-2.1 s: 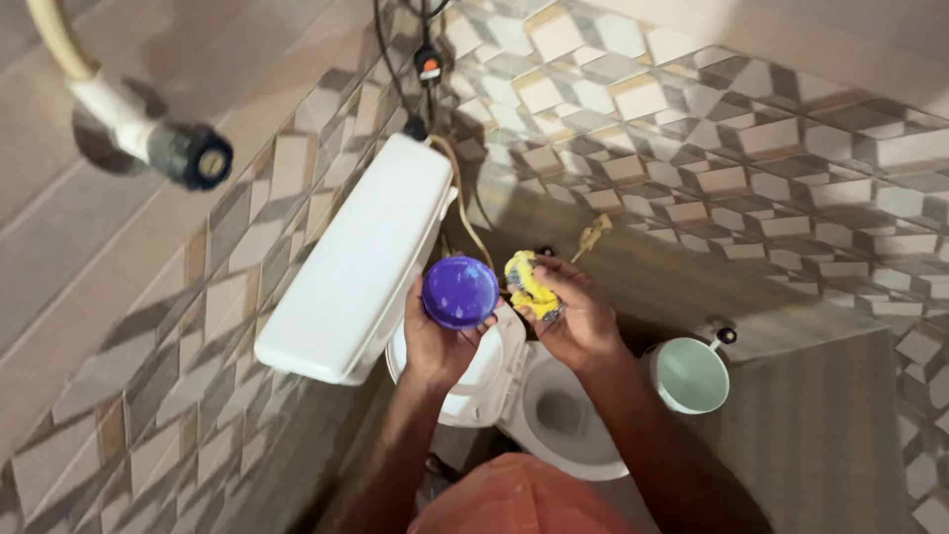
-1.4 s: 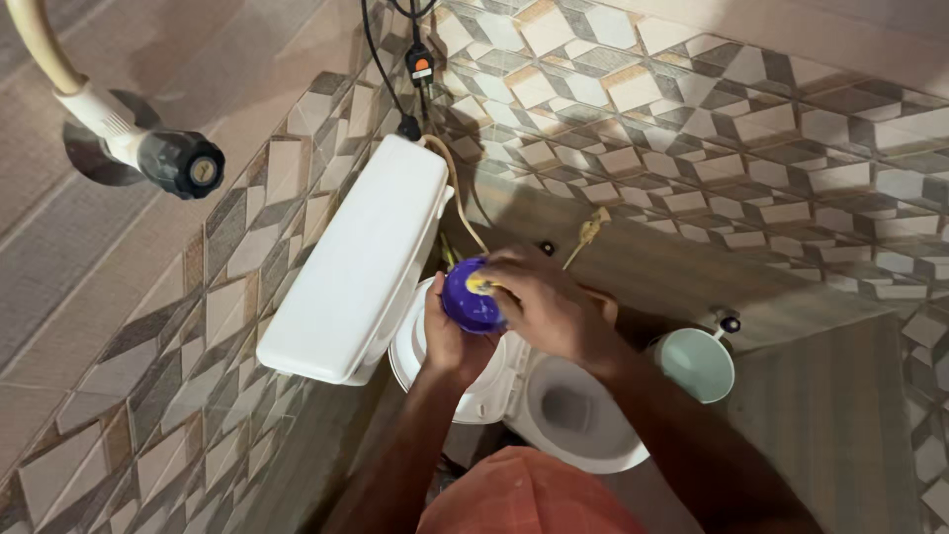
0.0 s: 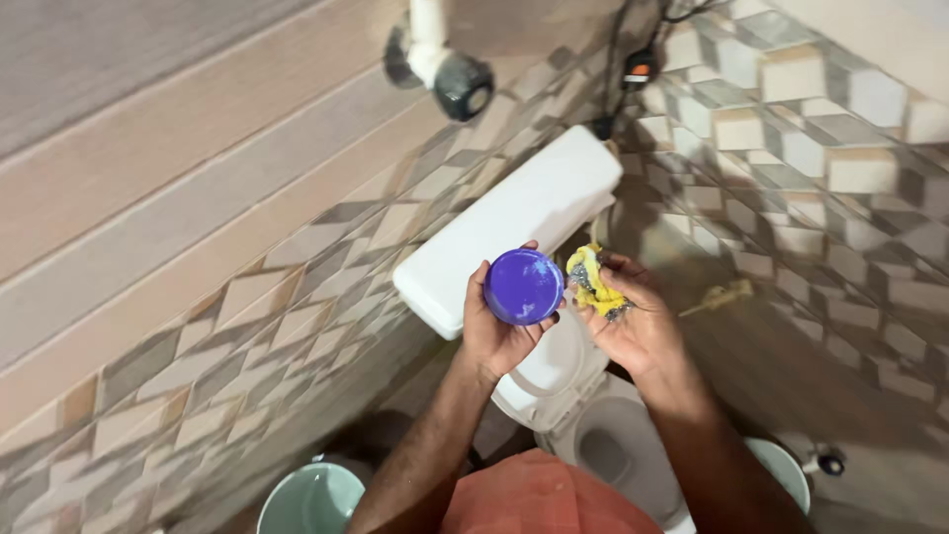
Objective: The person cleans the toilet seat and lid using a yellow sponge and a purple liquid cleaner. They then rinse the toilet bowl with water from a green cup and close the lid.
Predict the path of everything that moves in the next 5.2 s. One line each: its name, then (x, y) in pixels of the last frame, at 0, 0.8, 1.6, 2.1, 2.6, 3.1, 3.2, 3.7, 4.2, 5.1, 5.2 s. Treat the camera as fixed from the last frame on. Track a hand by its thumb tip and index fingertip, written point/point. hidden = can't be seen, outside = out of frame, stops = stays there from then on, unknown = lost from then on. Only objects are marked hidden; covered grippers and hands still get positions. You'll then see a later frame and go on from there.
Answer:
small round purple dish: (523, 286) (458, 247) (454, 237) stops
yellow scrubbing sponge: (593, 282) (593, 294) (588, 297) (635, 328) (683, 369) (698, 384) (698, 389) (690, 388) (680, 378) (607, 270) (644, 267)
white toilet seat with lid: (549, 363) (549, 363) (549, 363) (543, 346) (554, 342) (562, 338) (564, 338) (577, 331) (598, 323) (631, 356) (630, 358)
left hand: (483, 259)/(536, 242) (441, 261)/(429, 237) (490, 302)/(480, 280) (512, 357)/(501, 340) (515, 332)/(486, 315) (516, 311)/(488, 306) (517, 316)/(500, 305) (544, 303)/(526, 290) (556, 296)/(545, 293) (563, 299)/(564, 304) (561, 301)/(560, 304)
right hand: (605, 272)/(602, 255) (604, 286)/(600, 274) (600, 287)/(596, 278) (649, 326)/(649, 317) (700, 360)/(690, 351) (713, 378)/(702, 367) (712, 379)/(703, 370) (701, 378)/(692, 373) (693, 369)/(682, 363) (624, 286)/(620, 274) (657, 291)/(648, 270)

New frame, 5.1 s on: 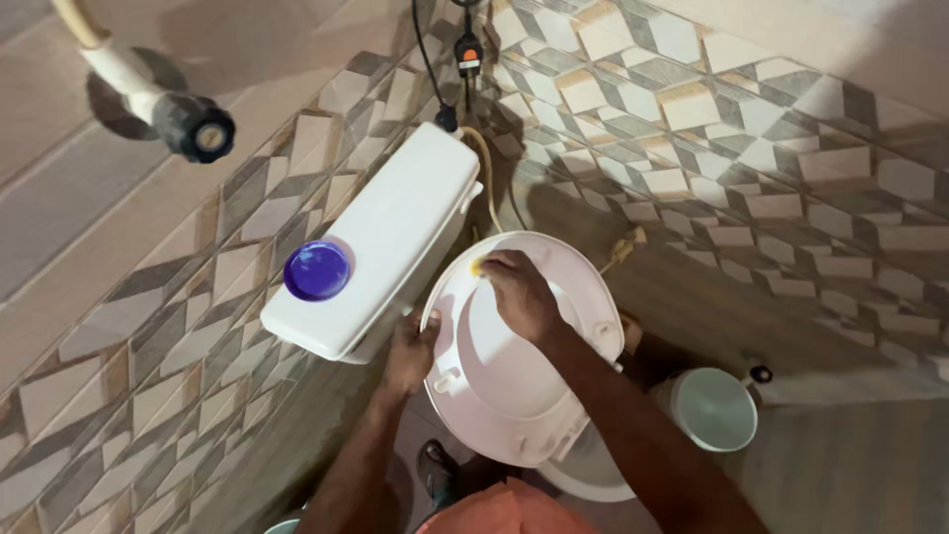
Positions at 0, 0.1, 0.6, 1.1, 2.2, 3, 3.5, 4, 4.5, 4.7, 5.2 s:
yellow scrubbing sponge: (480, 267) (500, 257) (561, 241) (546, 245) (545, 258) (544, 257) (536, 261) (542, 252) (548, 249) (543, 253) (550, 244)
left hand: (437, 310)/(447, 312) (433, 312)/(441, 314) (415, 313)/(426, 314) (409, 310)/(424, 312) (423, 325)/(436, 326) (425, 329)/(438, 329) (429, 332)/(436, 337) (440, 335)/(442, 348) stops
right hand: (502, 278)/(493, 268) (521, 277)/(503, 260) (569, 251)/(565, 236) (555, 260)/(552, 242) (543, 247)/(541, 246) (532, 263)/(539, 243) (534, 266)/(534, 250) (543, 256)/(548, 246) (547, 247)/(550, 239) (546, 255)/(548, 244) (551, 253)/(556, 238)

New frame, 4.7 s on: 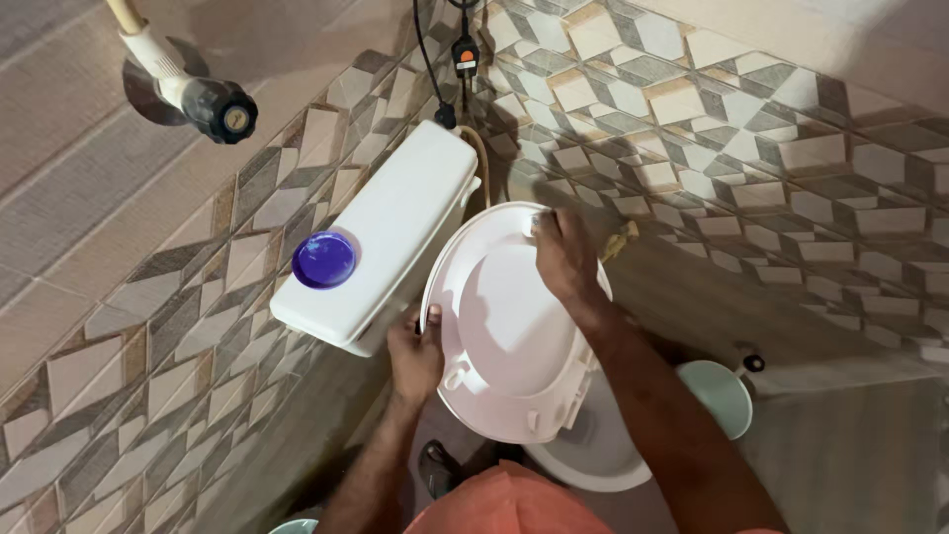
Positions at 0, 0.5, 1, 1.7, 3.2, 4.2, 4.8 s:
yellow scrubbing sponge: (535, 230) (543, 221) (543, 229) (547, 219) (558, 223) (543, 211) (478, 242)
right hand: (539, 231)/(541, 221) (544, 230)/(548, 215) (546, 233)/(547, 224) (554, 220)/(554, 213) (562, 225)/(565, 210) (541, 213)/(551, 192) (482, 237)/(487, 220)

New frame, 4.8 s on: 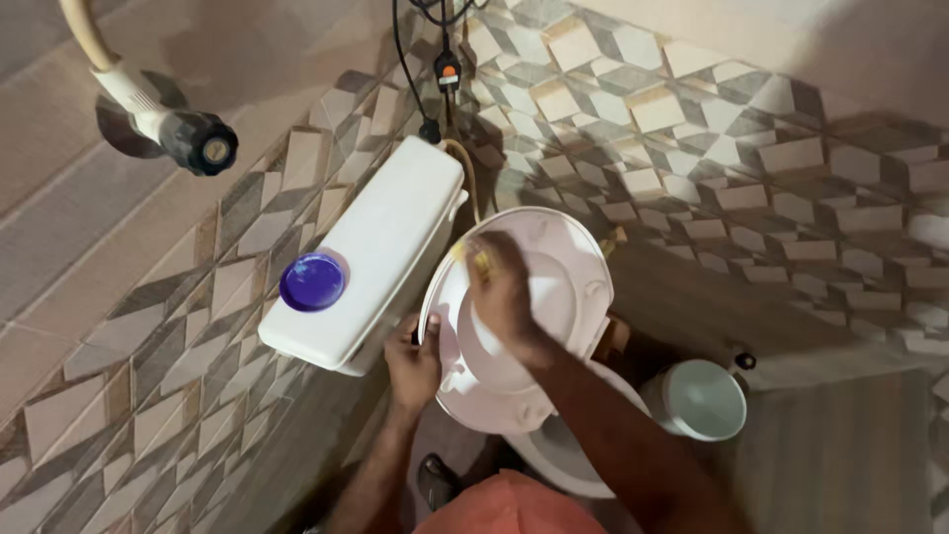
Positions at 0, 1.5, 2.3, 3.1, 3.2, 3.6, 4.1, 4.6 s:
yellow scrubbing sponge: (473, 255) (551, 218) (591, 249) (622, 273) (623, 265) (623, 254) (581, 264) (580, 256)
white toilet seat with lid: (515, 317) (509, 320) (494, 309) (492, 304) (492, 300) (496, 302) (506, 302) (497, 300)
left hand: (434, 316)/(435, 333) (417, 316)/(422, 325) (398, 309)/(407, 326) (380, 313)/(394, 323) (379, 312)/(390, 324) (383, 313)/(393, 333) (408, 313)/(412, 341) (398, 313)/(402, 339)
right hand: (476, 250)/(481, 233) (554, 224)/(560, 209) (586, 245)/(598, 229) (617, 273)/(625, 261) (620, 269)/(629, 259) (619, 257)/(629, 244) (592, 259)/(590, 254) (588, 263)/(580, 255)

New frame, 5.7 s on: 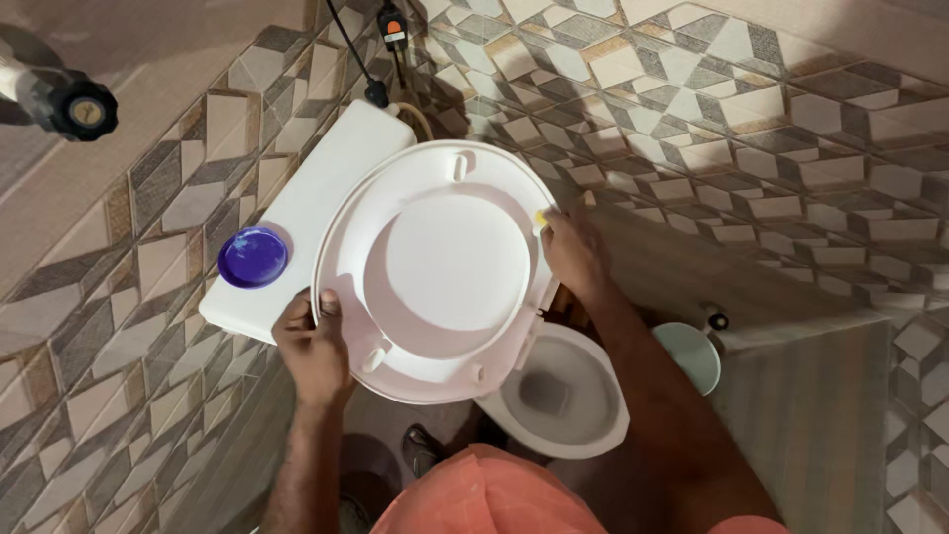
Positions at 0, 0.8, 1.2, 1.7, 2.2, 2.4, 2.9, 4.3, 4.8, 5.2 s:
yellow scrubbing sponge: (541, 220) (553, 210) (543, 234) (560, 240) (565, 233) (564, 238) (580, 235) (569, 235) (576, 213) (562, 220)
left hand: (328, 289)/(340, 310) (322, 288)/(339, 294) (330, 290)/(343, 297) (336, 291)/(348, 298) (342, 275)/(356, 281) (346, 275)/(358, 286) (338, 275)/(350, 288) (325, 284)/(337, 293) (320, 286)/(330, 303) (322, 290)/(334, 296)
right hand: (543, 230)/(541, 215) (554, 217)/(549, 201) (554, 240)/(547, 228) (563, 241)/(564, 230) (572, 242)/(566, 224) (575, 255)/(569, 235) (587, 241)/(586, 232) (567, 251)/(560, 240) (577, 235)/(575, 213) (567, 225)/(565, 211)

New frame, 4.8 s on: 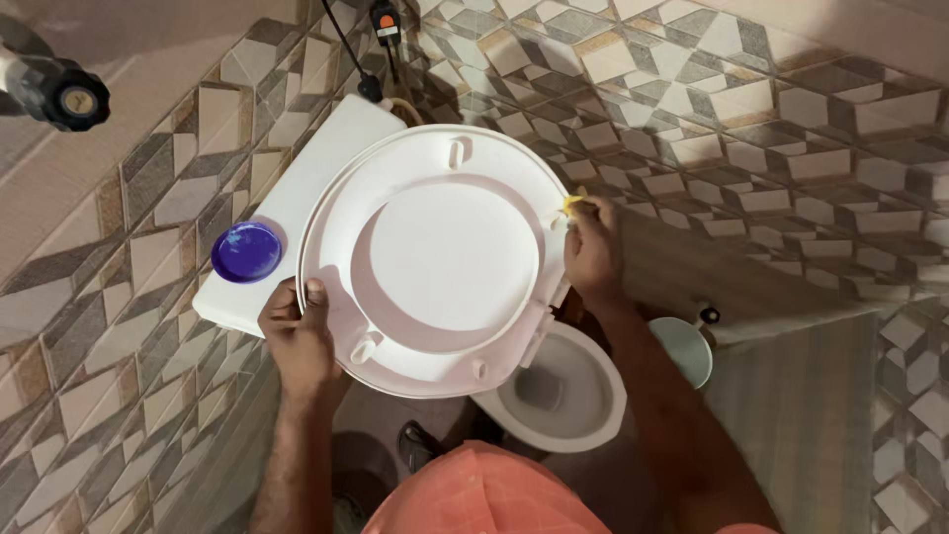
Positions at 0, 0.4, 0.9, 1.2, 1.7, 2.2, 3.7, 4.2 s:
yellow scrubbing sponge: (571, 206) (557, 214) (548, 218) (538, 229) (548, 229) (556, 230) (553, 230) (550, 249)
white toilet seat with lid: (439, 261) (439, 263) (440, 265) (441, 270) (439, 277) (441, 274) (424, 283) (419, 297)
left hand: (315, 281)/(325, 297) (317, 285)/(329, 290) (322, 285)/(332, 291) (327, 287)/(335, 287) (328, 288)/(336, 294) (330, 288)/(338, 296) (291, 297)/(309, 293) (291, 301)/(308, 305)
right hand: (572, 228)/(570, 207) (562, 219)/(561, 205) (554, 232)/(543, 221) (552, 234)/(548, 224) (549, 247)/(535, 232) (564, 240)/(560, 226) (565, 237)/(549, 218) (558, 252)/(552, 239)

